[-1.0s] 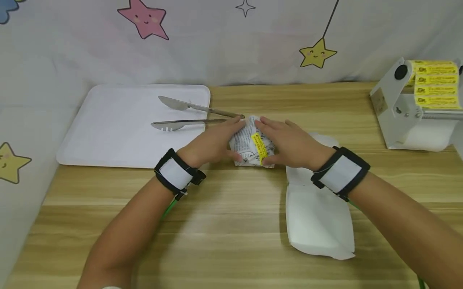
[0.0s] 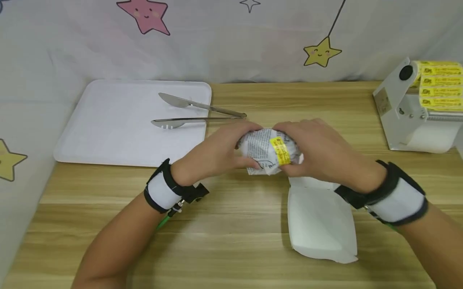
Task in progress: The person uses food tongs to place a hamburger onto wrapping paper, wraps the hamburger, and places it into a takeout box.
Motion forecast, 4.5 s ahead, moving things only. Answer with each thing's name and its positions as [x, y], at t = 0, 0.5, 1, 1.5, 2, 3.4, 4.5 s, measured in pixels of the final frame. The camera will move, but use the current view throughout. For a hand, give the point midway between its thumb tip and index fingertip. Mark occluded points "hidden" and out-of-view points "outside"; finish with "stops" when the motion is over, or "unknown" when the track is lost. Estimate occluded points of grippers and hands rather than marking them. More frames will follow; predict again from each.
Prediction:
white clamshell takeout box: [321, 202] [321, 202] [307, 182] [305, 178] stops
paper-wrapped hamburger with yellow sticker: [268, 150] [324, 217] [306, 209] [302, 206] [302, 204] stops
left hand: [258, 149] [303, 210] [290, 203] [274, 186] [279, 187] [283, 200] [275, 138]
right hand: [273, 151] [324, 215] [308, 207] [305, 204] [303, 204] [300, 201] [335, 144]

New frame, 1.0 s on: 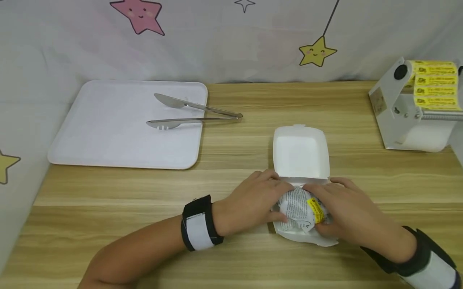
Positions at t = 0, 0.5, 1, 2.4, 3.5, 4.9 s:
white clamshell takeout box: [303, 181] [301, 178] [301, 178] [301, 178] [303, 174] [305, 199]
paper-wrapped hamburger with yellow sticker: [302, 209] [298, 205] [299, 204] [296, 202] [299, 201] hidden
left hand: [286, 203] [270, 186] [276, 187] [280, 200] [270, 138] [287, 207]
right hand: [304, 207] [301, 204] [299, 204] [296, 201] [331, 143] [305, 211]

